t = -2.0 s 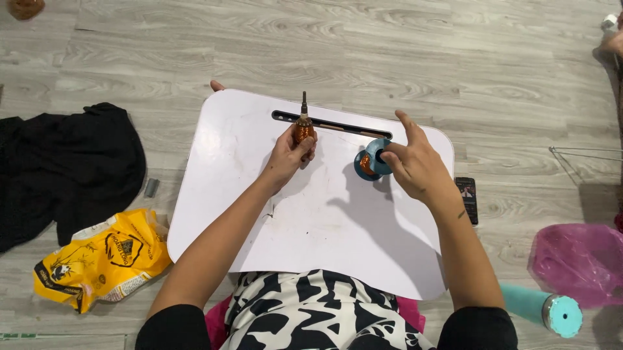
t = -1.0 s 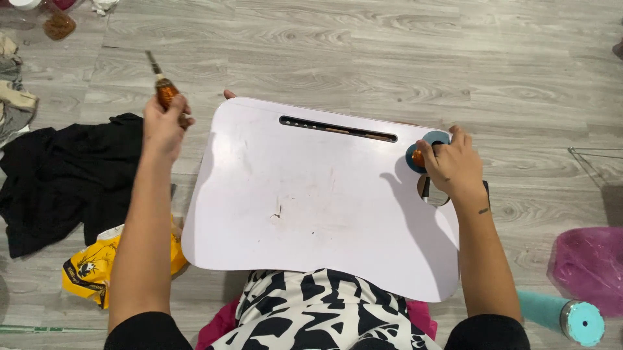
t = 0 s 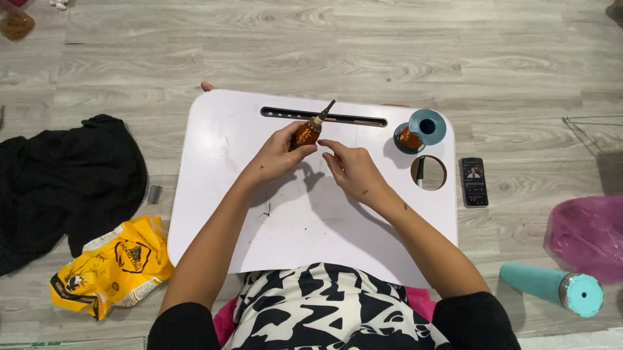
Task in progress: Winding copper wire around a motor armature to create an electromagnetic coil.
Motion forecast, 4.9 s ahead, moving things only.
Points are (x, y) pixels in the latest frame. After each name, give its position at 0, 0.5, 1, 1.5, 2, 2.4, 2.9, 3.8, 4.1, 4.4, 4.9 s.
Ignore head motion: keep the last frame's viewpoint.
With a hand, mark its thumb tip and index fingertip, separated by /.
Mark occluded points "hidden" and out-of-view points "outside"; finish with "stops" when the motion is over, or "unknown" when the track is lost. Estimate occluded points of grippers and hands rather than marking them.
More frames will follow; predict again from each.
copper-wound motor armature: (309, 134) (315, 152) (334, 170) (317, 153) (310, 139) (320, 151) (322, 147) (338, 177) (330, 160) (316, 133) (324, 156)
left hand: (313, 152)/(315, 131) (311, 162)/(314, 138) (328, 165)/(329, 161) (310, 149)/(313, 146) (306, 139)/(300, 139) (311, 148)/(309, 151) (316, 149)/(312, 147) (332, 172)/(335, 166) (332, 162)/(329, 143) (317, 141)/(314, 121) (312, 154)/(320, 143)
right hand: (326, 156)/(322, 144) (331, 156)/(324, 153) (338, 156)/(330, 155) (332, 154)/(322, 154) (325, 156)/(321, 154) (333, 160)/(321, 161) (329, 163)/(329, 164) (343, 153)/(336, 156) (342, 156)/(335, 151) (333, 154)/(330, 151) (335, 144)/(330, 145)

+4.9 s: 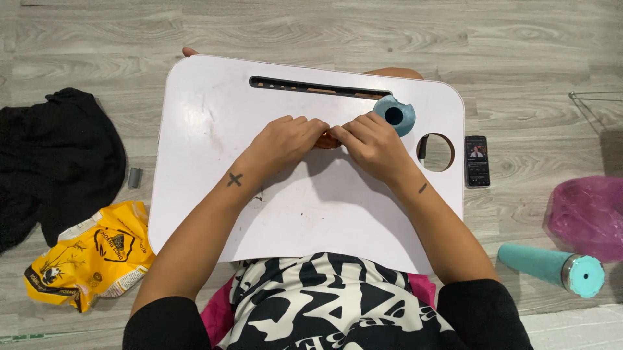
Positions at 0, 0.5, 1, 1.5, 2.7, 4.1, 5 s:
copper-wound motor armature: (325, 140) (339, 154) (332, 145) (298, 101) (136, 52) (211, 60) (310, 122)
blue spool of copper wire: (391, 119) (391, 119) (380, 124) (381, 123) (401, 115) (430, 107) (440, 109)
left hand: (312, 138)/(321, 127) (331, 145)/(341, 144) (331, 146)/(334, 125) (309, 113)/(305, 88) (153, 46)/(148, 46) (228, 70)/(215, 39) (309, 137)/(311, 110)
right hand: (338, 128)/(332, 129) (343, 129)/(340, 128) (392, 93)/(397, 112) (382, 101)/(393, 134) (401, 132)/(417, 117) (420, 91)/(444, 89) (327, 145)/(322, 142)

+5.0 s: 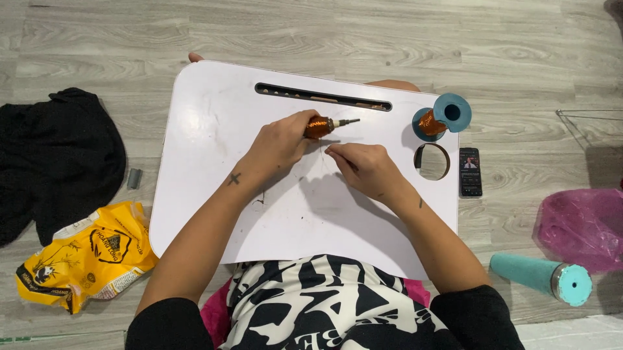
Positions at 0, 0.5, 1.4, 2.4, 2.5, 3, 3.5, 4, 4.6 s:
copper-wound motor armature: (316, 127) (350, 165) (346, 160) (340, 157) (338, 151) (302, 110) (205, 56) (183, 52) (245, 72)
left hand: (315, 142)/(317, 116) (346, 162)/(348, 156) (339, 151)/(341, 150) (336, 146)/(347, 141) (332, 143)/(344, 136) (302, 113)/(306, 94) (226, 62)/(203, 34) (203, 55)/(178, 33) (249, 77)/(243, 52)
right hand: (333, 150)/(328, 147) (364, 123)/(356, 125) (378, 124)/(367, 125) (366, 124)/(358, 125) (371, 121)/(361, 121) (386, 113)/(383, 109) (369, 129)/(366, 126) (370, 130)/(364, 131) (352, 145)/(361, 94)

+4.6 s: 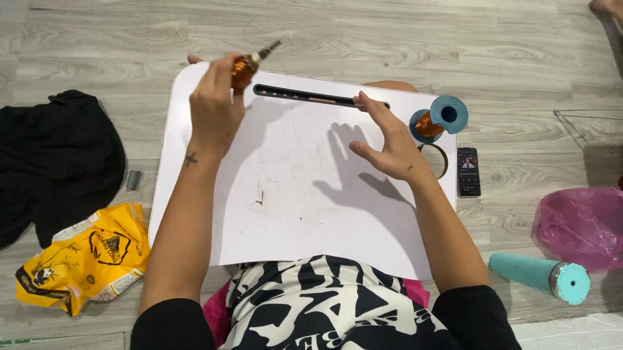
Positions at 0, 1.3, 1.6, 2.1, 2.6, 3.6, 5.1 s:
copper-wound motor armature: (241, 72) (298, 111) (291, 109) (268, 87) (259, 84) (336, 164) (312, 124)
left hand: (246, 77)/(239, 52) (303, 129)/(306, 101) (300, 126)/(300, 99) (279, 102)/(275, 78) (267, 96)/(259, 73) (334, 156)/(348, 161) (305, 127)/(309, 113)
right hand: (349, 144)/(358, 93) (361, 109)/(352, 110) (385, 100)/(372, 100) (376, 118)/(370, 117) (337, 149)/(332, 151) (405, 101)/(402, 104) (330, 161)/(326, 164)

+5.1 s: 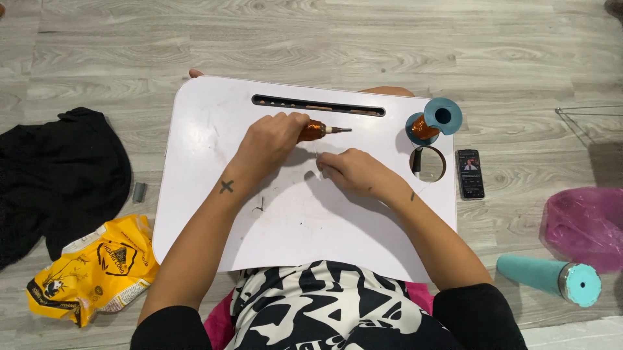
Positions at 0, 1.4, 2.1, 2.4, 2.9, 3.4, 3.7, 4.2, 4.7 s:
copper-wound motor armature: (311, 130) (331, 157) (338, 167) (335, 170) (316, 150) (342, 179) (337, 170) (298, 119) (241, 79)
blue spool of copper wire: (432, 122) (432, 122) (432, 122) (432, 122) (432, 122) (432, 122) (432, 122) (384, 147) (382, 137)
left hand: (303, 133)/(306, 120) (320, 146)/(328, 145) (332, 159)/(336, 159) (329, 161)/(330, 162) (305, 148)/(318, 138) (334, 166)/(344, 167) (335, 161)/(340, 153) (310, 133)/(302, 106) (255, 85)/(247, 72)
right hand: (329, 166)/(325, 169) (337, 155)/(333, 161) (350, 144)/(341, 147) (337, 153)/(330, 156) (329, 165)/(323, 165) (357, 136)/(349, 136) (354, 136)/(347, 136) (384, 124)/(390, 148) (375, 126)/(391, 148)

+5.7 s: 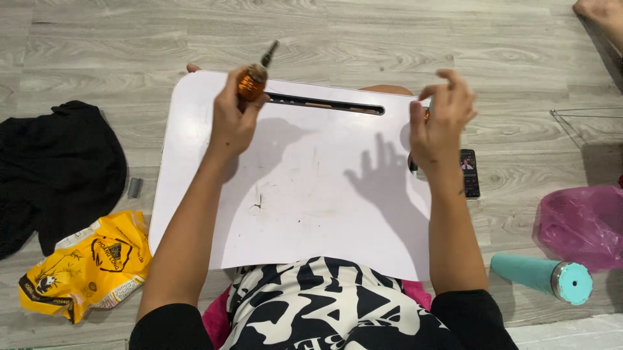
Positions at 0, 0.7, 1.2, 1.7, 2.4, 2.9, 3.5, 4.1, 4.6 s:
copper-wound motor armature: (251, 85) (307, 125) (325, 145) (344, 168) (343, 165) (319, 147) (310, 126) (341, 168) (333, 153)
left hand: (270, 94)/(258, 70) (306, 141)/(305, 114) (321, 148)/(316, 135) (337, 159)/(334, 155) (337, 160)/(335, 156) (304, 146)/(311, 142) (305, 127)/(302, 124) (332, 158)/(341, 155) (333, 155)/(337, 135)
right hand: (408, 103)/(416, 101) (327, 154)/(320, 151) (332, 158)/(329, 156) (348, 144)/(336, 140) (350, 134)/(343, 135) (342, 142)/(332, 146) (329, 158)/(327, 158) (352, 136)/(347, 138) (353, 134)/(352, 135)

